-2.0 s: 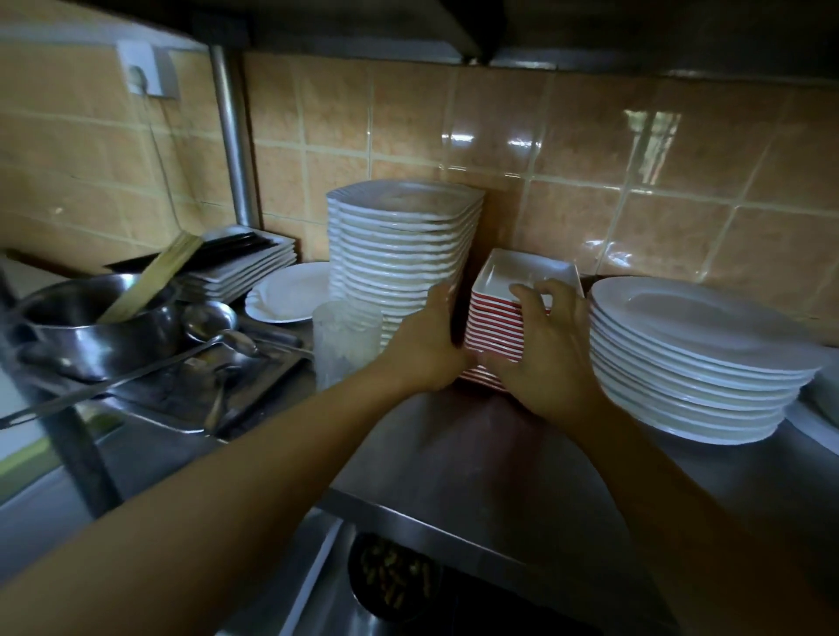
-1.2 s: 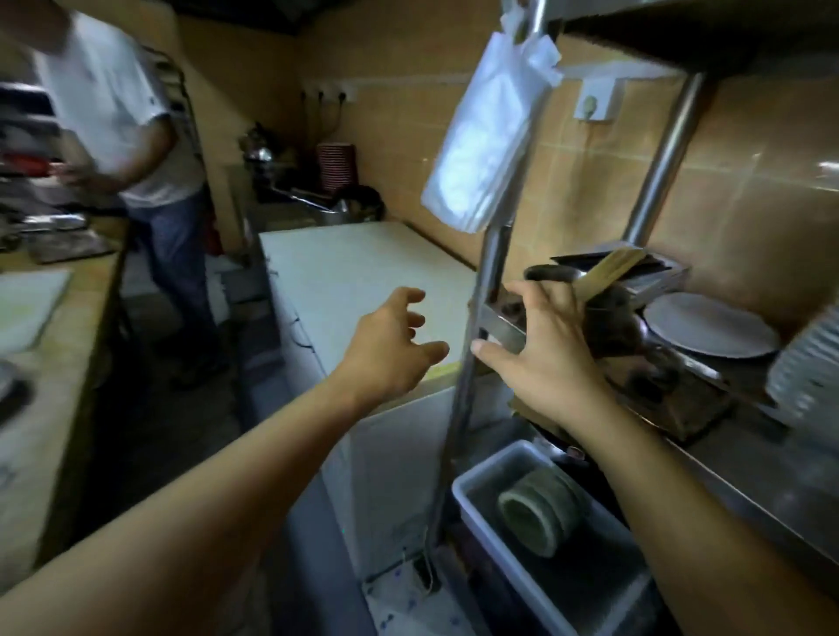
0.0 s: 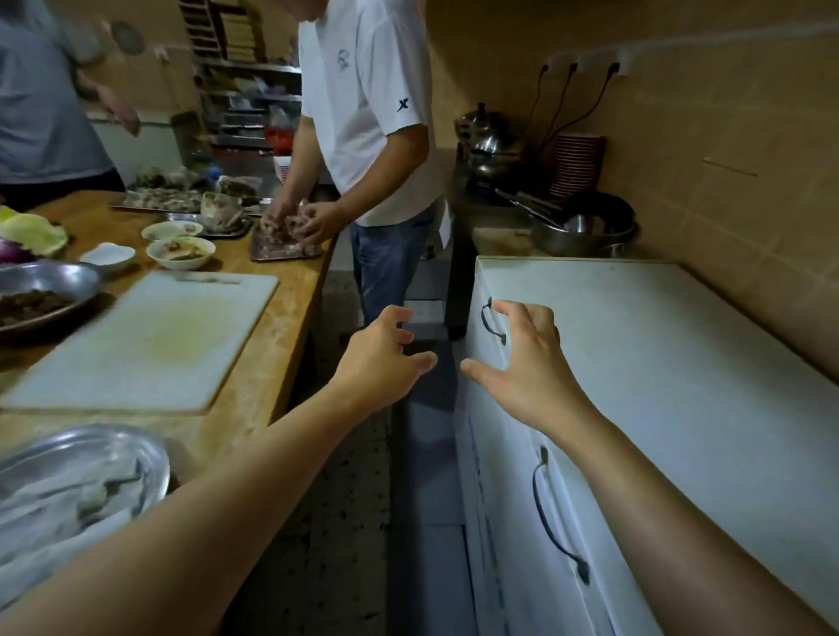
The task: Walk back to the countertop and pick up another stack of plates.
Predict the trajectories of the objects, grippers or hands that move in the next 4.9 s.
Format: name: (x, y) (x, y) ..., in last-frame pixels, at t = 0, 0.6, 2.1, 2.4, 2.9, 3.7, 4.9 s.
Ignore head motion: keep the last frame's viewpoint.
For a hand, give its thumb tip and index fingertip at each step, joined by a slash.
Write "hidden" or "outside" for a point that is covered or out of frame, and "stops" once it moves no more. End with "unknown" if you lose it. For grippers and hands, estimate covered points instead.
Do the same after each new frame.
left hand: (435, 349)/(411, 303) (420, 255)/(409, 232) (437, 171)/(429, 165) (431, 164)/(425, 158) (418, 155)/(411, 150) (394, 139)/(384, 137) (313, 135)/(303, 137)
right hand: (457, 354)/(494, 292) (433, 256)/(460, 223) (443, 171)/(456, 159) (436, 167)/(447, 156) (421, 156)/(431, 147) (398, 139)/(403, 132) (314, 135)/(305, 129)

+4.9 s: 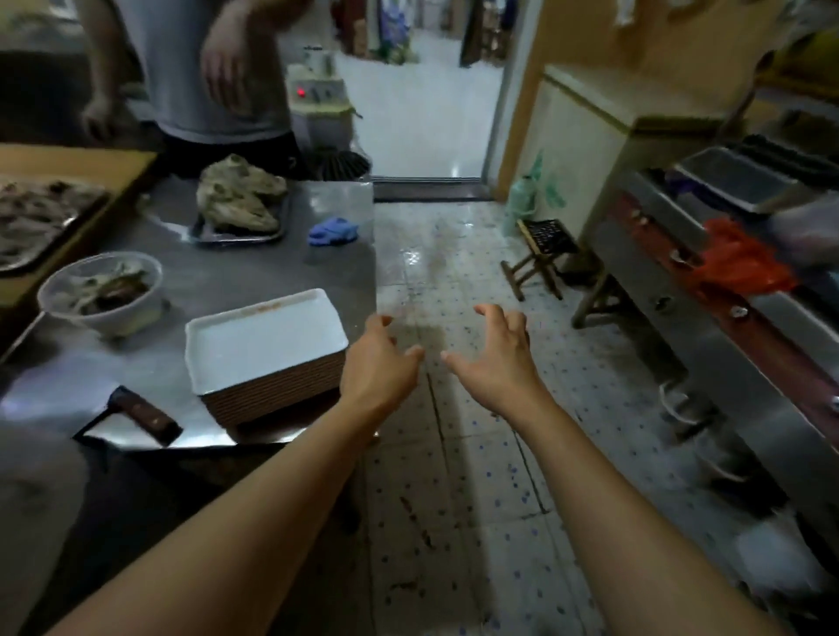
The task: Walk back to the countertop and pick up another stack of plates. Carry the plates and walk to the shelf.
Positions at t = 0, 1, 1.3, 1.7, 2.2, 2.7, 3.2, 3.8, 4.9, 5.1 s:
stack of red and white rectangular plates: (267, 357) (282, 343) (281, 348) (297, 356) (300, 357) (297, 358) (291, 489) hidden hidden hidden
left hand: (420, 342)/(390, 315) (286, 351)/(240, 387) (296, 361)/(262, 402) (279, 390)/(256, 391) (300, 391)/(251, 379) (297, 401)/(240, 384) (304, 562)/(200, 578) unknown
right hand: (439, 345)/(475, 300) (288, 303)/(283, 294) (297, 316)/(295, 320) (325, 346)/(320, 340) (329, 357)/(292, 340) (332, 361)/(284, 331) (352, 459)/(252, 443) unknown

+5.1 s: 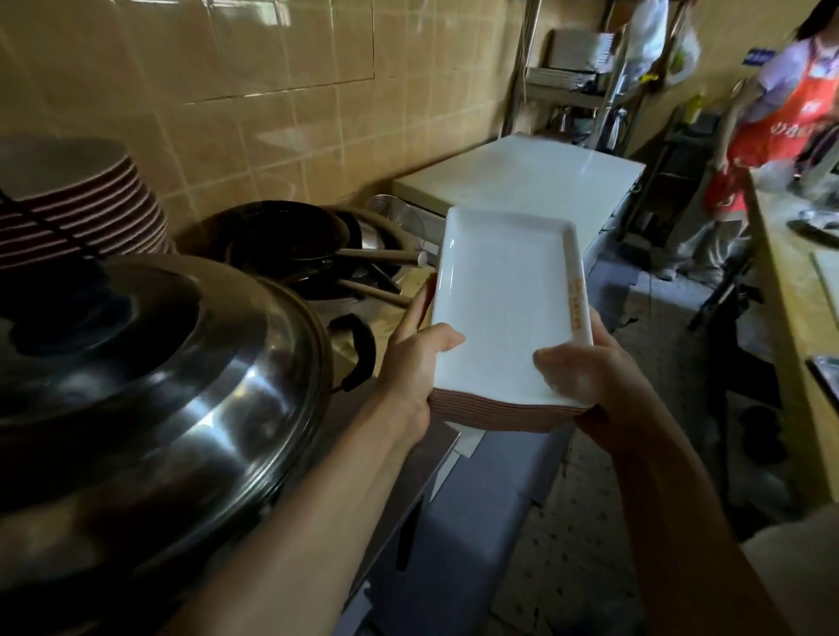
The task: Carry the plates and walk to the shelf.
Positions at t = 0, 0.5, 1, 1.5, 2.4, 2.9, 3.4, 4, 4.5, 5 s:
stack of red and white rectangular plates: (510, 317) (512, 227) (502, 166) (551, 164) (692, 145) (711, 119) (728, 108) (708, 92) (699, 76) (686, 68)
left hand: (461, 340)/(450, 277) (484, 243)/(469, 201) (478, 179)/(465, 148) (526, 173)/(521, 141) (674, 144)/(667, 129) (695, 117)/(689, 107) (715, 109)/(713, 98) (694, 95)/(694, 82) (692, 78)/(686, 70) (679, 70)/(675, 59)
right hand: (533, 367)/(534, 297) (530, 256)/(521, 224) (521, 182)/(508, 156) (564, 185)/(555, 159) (700, 157)/(706, 136) (716, 129)/(729, 109) (734, 117)/(741, 99) (714, 99)/(719, 83) (706, 82)/(703, 70) (691, 73)/(688, 61)

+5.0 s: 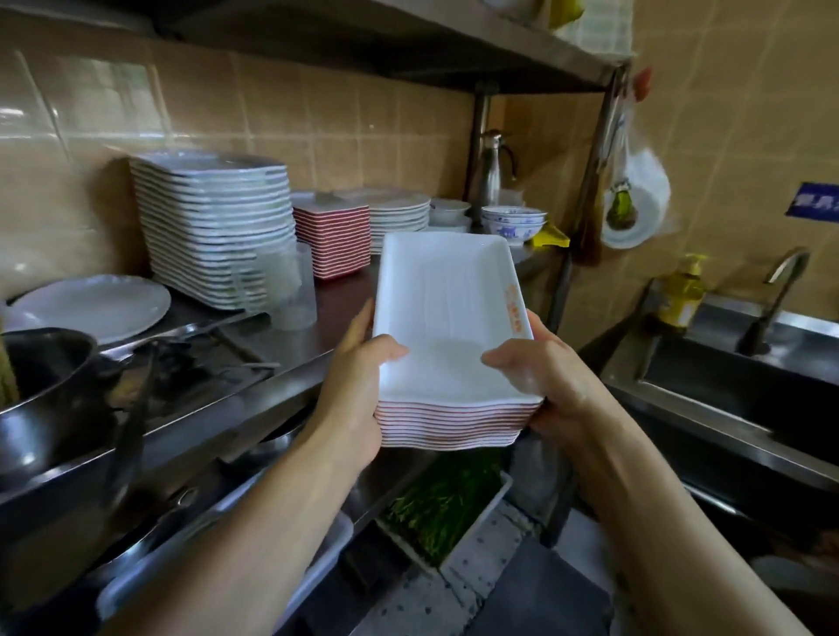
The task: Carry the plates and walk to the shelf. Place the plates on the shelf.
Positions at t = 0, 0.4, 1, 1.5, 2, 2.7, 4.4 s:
stack of red and white rectangular plates: (452, 336) (433, 247) (382, 172) (364, 175) (376, 175) (373, 175) (346, 175)
left hand: (404, 352)/(395, 289) (406, 258)/(404, 217) (365, 173)/(352, 149) (349, 174)/(353, 168) (347, 173)/(353, 169) (351, 168)/(352, 171) (318, 152)/(328, 159)
right hand: (481, 361)/(473, 299) (458, 261)/(440, 225) (399, 170)/(383, 159) (378, 171)/(359, 172) (399, 175)/(387, 137) (388, 219)/(393, 139) (365, 207)/(358, 149)

